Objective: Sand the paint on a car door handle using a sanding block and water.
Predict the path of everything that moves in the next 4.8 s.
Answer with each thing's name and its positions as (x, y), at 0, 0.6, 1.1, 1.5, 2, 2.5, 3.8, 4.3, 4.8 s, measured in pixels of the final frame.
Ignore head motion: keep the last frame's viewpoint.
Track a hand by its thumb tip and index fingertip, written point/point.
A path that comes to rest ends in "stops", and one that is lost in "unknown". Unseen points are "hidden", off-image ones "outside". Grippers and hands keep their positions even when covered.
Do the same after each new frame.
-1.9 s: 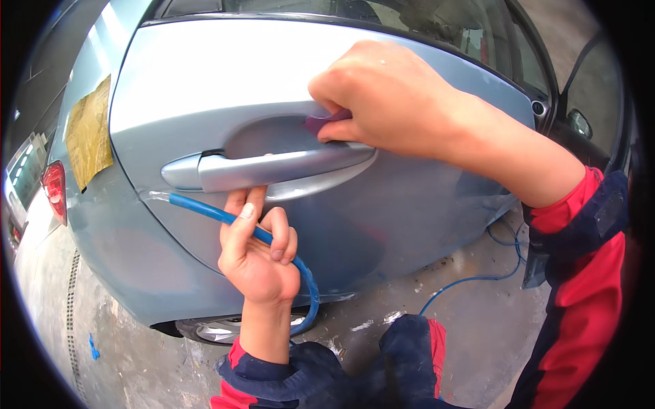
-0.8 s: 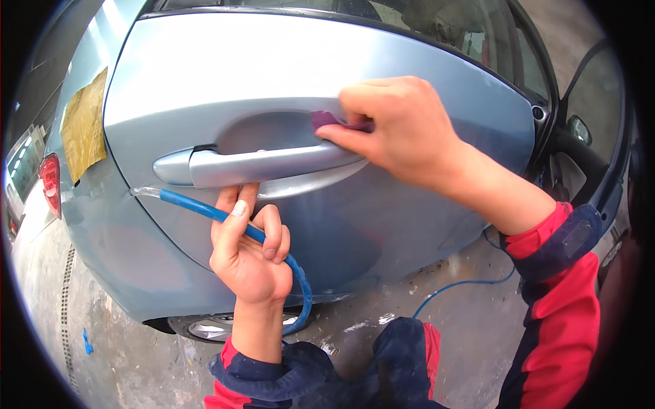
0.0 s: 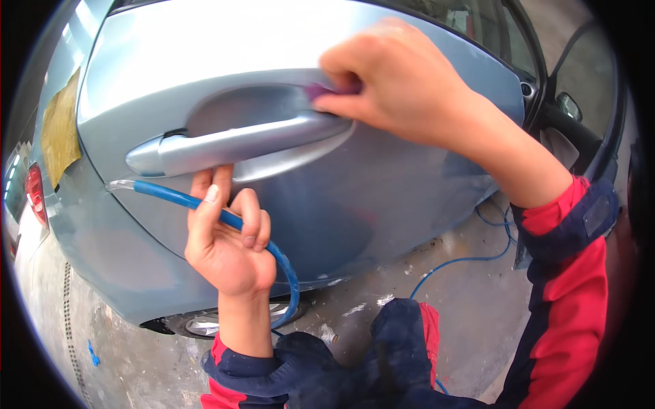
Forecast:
purple folded sandpaper: (323, 92) (378, 144) (316, 169) (321, 165) (322, 158) (319, 166) (343, 147) (318, 143) (407, 87)
blue water hose: (229, 218) (223, 217) (222, 216) (227, 217) (228, 218) (226, 217) (189, 238) (216, 206) (209, 225)
silver car door handle: (251, 141) (241, 140) (232, 139) (237, 140) (242, 140) (236, 140) (247, 138) stops
left hand: (210, 190)/(217, 144) (199, 185)/(211, 141) (201, 183)/(214, 138) (207, 185)/(216, 140) (206, 186)/(215, 142) (208, 184)/(213, 139) (187, 253)/(179, 211) (217, 219)/(213, 171) (208, 237)/(200, 192)
right hand: (339, 105)/(355, 91) (363, 141)/(382, 172) (336, 174)/(319, 157) (344, 178)/(323, 152) (340, 172)/(322, 144) (359, 180)/(331, 159) (339, 174)/(323, 161) (325, 171)/(313, 167) (418, 121)/(401, 107)

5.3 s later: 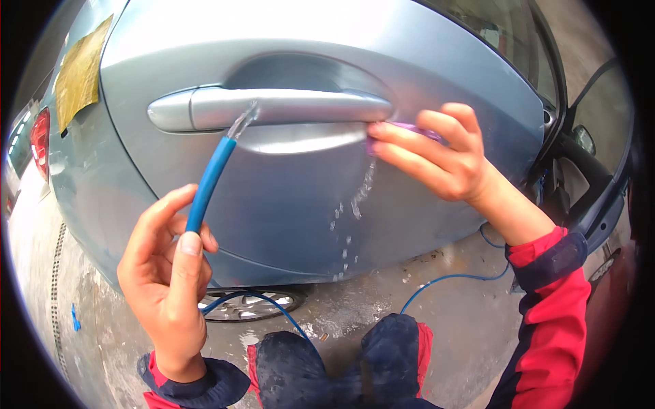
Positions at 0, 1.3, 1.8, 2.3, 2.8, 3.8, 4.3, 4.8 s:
purple folded sandpaper: (401, 130) (416, 90) (434, 258) (457, 190) (427, 113) (379, 313) (354, 319) (447, 231)
blue water hose: (195, 219) (247, 222) (283, 253) (273, 216) (341, 190) (282, 292) (316, 301) (373, 229)
silver car door handle: (289, 106) (289, 106) (289, 106) (289, 106) (290, 115) (285, 127) stops
left hand: (191, 232)/(184, 187) (246, 236)/(234, 187) (277, 276)/(267, 224) (252, 238)/(258, 147) (313, 189)/(289, 136) (326, 312)/(320, 264) (339, 331)/(327, 328) (409, 252)/(397, 221)
right hand: (396, 154)/(388, 142) (419, 116)/(418, 109) (437, 262)/(438, 250) (438, 192)/(440, 181) (445, 116)/(419, 86) (386, 323)/(401, 286) (376, 304)/(365, 290) (449, 248)/(426, 218)

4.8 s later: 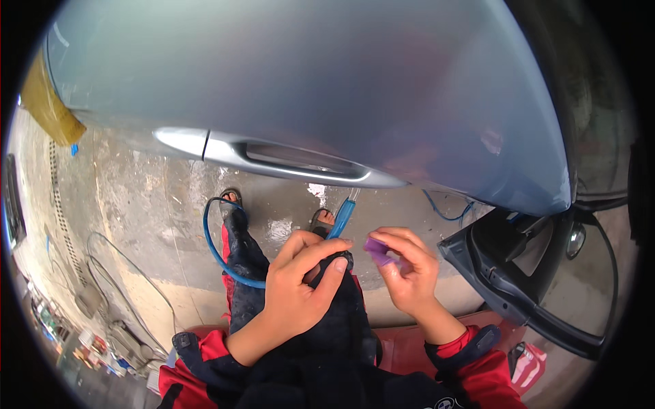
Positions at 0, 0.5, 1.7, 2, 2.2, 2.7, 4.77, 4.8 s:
purple folded sandpaper: (379, 252) (438, 227) (410, 183) (407, 175) (406, 171) (398, 174) (409, 176) (402, 168)
blue water hose: (335, 231) (321, 260) (325, 188) (319, 191) stops
silver car door handle: (299, 174) (299, 174) (300, 156) (297, 158) stops
left hand: (341, 261)/(348, 242) (332, 262)/(315, 204) (347, 180)/(336, 158) (339, 188)/(335, 165) (337, 186)/(333, 162) stops
right hand: (371, 260)/(376, 234) (413, 233)/(440, 205) (420, 187)/(406, 175) (426, 185)/(410, 176) (423, 182)/(408, 174) (420, 177)/(400, 171) (418, 171)/(403, 169) (417, 168)/(402, 166)

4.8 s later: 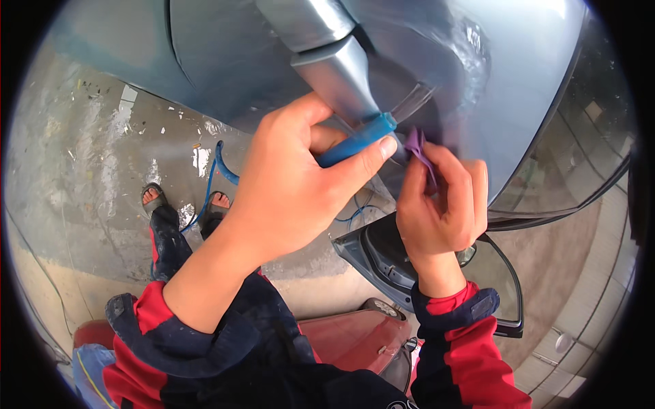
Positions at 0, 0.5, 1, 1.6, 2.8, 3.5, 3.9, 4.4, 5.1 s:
purple folded sandpaper: (418, 149) (419, 167) (411, 169) (404, 157) (404, 144) (416, 158) (396, 134) (403, 137) (415, 155)
blue water hose: (344, 149) (340, 151) (335, 154) (331, 153) (332, 151) (339, 151) (329, 145) (334, 150) (338, 151)
silver car door handle: (356, 103) (351, 105) (346, 109) (340, 112) (342, 106) (351, 108) (335, 99) (342, 106) (350, 108)
left hand: (384, 148)/(372, 122) (381, 147)/(371, 122) (377, 151)/(365, 125) (367, 154)/(359, 128) (368, 150)/(357, 125) (377, 150)/(366, 124) (364, 143)/(351, 121) (373, 151)/(360, 126) (377, 152)/(366, 127)
right hand: (424, 154)/(428, 147) (413, 179)/(431, 154) (419, 175)/(424, 157) (414, 170)/(414, 146) (420, 157)/(420, 137) (427, 167)/(428, 145) (414, 143)/(412, 125) (422, 156)/(418, 139) (429, 159)/(426, 145)

